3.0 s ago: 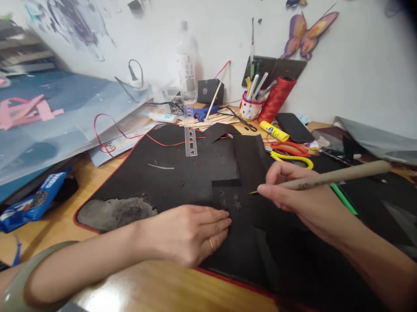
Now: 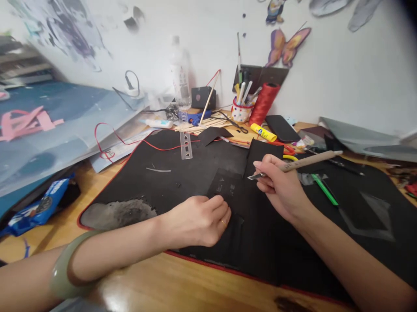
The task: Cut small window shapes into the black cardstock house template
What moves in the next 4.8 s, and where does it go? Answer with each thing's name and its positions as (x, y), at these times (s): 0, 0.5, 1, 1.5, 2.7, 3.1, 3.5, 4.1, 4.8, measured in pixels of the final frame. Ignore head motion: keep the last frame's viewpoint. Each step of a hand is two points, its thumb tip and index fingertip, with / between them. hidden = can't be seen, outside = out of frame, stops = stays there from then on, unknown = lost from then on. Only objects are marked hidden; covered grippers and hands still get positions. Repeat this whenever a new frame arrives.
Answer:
black cardstock house template: (259, 198) (257, 222) (251, 225) (249, 224) (251, 225) (257, 225) (248, 194) (243, 175) (237, 175)
craft knife with beige handle: (296, 165) (266, 176) (263, 185) (255, 179) (260, 181) (303, 163) (318, 167) (276, 186) (280, 197)
left hand: (225, 217)/(229, 210) (213, 194)/(225, 200) (210, 193)/(224, 198) (212, 194)/(223, 199) (214, 196)/(223, 199) (218, 203)/(221, 199) (224, 229)/(227, 216) (246, 247)/(251, 228) (233, 240)/(239, 222)
right hand: (255, 163)/(274, 174) (235, 187)/(244, 187) (232, 190)/(242, 193) (229, 189)/(238, 191) (232, 191)/(242, 193) (253, 165)/(273, 172) (253, 171)/(269, 183) (243, 195)/(253, 196) (239, 198)/(253, 203)

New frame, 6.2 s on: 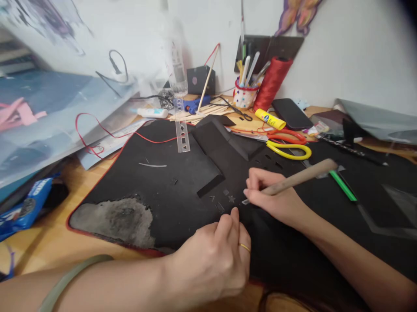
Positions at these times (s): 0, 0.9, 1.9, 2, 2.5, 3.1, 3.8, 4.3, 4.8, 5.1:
black cardstock house template: (241, 169) (260, 222) (255, 222) (255, 222) (256, 222) (264, 219) (246, 213) (245, 203) (242, 206) (243, 203)
craft knife with beige handle: (291, 181) (273, 186) (276, 198) (276, 197) (276, 195) (334, 169) (293, 171) (267, 164) (262, 166) (263, 166)
left hand: (241, 244)/(245, 222) (207, 208)/(220, 211) (209, 209)/(223, 210) (210, 209)/(222, 209) (212, 210)/(222, 209) (248, 292)/(244, 241) (184, 215)/(200, 217) (214, 201)/(222, 194) stops
right hand: (247, 190)/(263, 194) (233, 194)/(245, 198) (232, 197)/(245, 203) (232, 198)/(245, 203) (235, 200)/(247, 204) (265, 166)/(285, 180) (252, 175)/(266, 178) (237, 172)/(246, 173) stops

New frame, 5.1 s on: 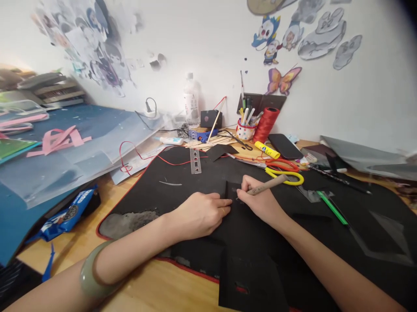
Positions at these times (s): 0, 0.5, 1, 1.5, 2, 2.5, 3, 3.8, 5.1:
craft knife with beige handle: (262, 188) (265, 188) (269, 188) (270, 184) (279, 181) (280, 181) (281, 181) (269, 188) (269, 182)
left hand: (224, 215)/(231, 211) (225, 211)/(228, 209) (225, 211)/(227, 208) (224, 209)/(230, 208) (236, 200)/(231, 197) (236, 199)/(235, 199) stops
right hand: (239, 191)/(248, 194) (241, 193)/(249, 194) (242, 194)/(251, 194) (242, 192)/(251, 194) (248, 184)/(259, 188) (249, 185)/(260, 188) (250, 184)/(258, 187) (241, 192)/(250, 194) (242, 189)/(251, 191)

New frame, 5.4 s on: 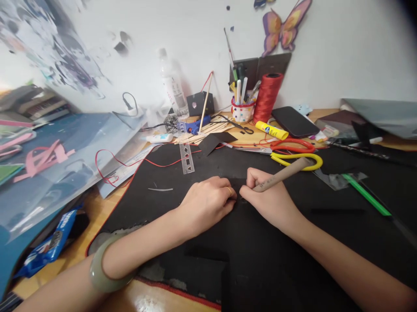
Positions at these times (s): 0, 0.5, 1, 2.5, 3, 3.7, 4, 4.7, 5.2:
black cardstock house template: (253, 224) (251, 222) (253, 222) (338, 159) hidden (250, 106) (285, 163) hidden hidden
craft knife with beige handle: (276, 179) (271, 179) (268, 176) (355, 209) hidden outside outside hidden hidden
left hand: (233, 200)/(234, 201) (227, 188)/(227, 188) (210, 169)/(217, 164) (252, 153)/(233, 139) unknown
right hand: (245, 189)/(257, 191) (243, 189)/(254, 192) (239, 188)/(252, 192) (286, 152)/(304, 125) unknown

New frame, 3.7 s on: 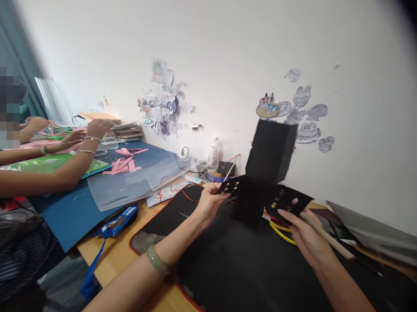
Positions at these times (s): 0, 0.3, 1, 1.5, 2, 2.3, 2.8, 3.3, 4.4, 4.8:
black cardstock house template: (257, 191) (269, 220) (284, 219) (286, 217) (274, 197) (273, 195) (270, 188) (291, 175) (261, 192) (261, 192)
craft knife with beige handle: (323, 234) (324, 235) (401, 241) outside outside outside (386, 230) (389, 231) (371, 243) (351, 232)
left hand: (232, 196)/(227, 190) (234, 201)/(227, 206) (228, 179)/(237, 176) (254, 205)/(252, 195) (247, 193)/(243, 188) (246, 190)/(241, 185) (244, 183)/(241, 181) (245, 181)/(255, 183) (235, 187)/(245, 190) unknown
right hand: (279, 210)/(284, 201) (293, 210)/(294, 207) (351, 217)/(351, 217) (360, 232)/(346, 232) (380, 198)/(381, 189) (350, 201)/(358, 187) (320, 203)/(320, 192) (328, 202)/(335, 197) (326, 203)/(317, 198) (314, 215)/(307, 210)

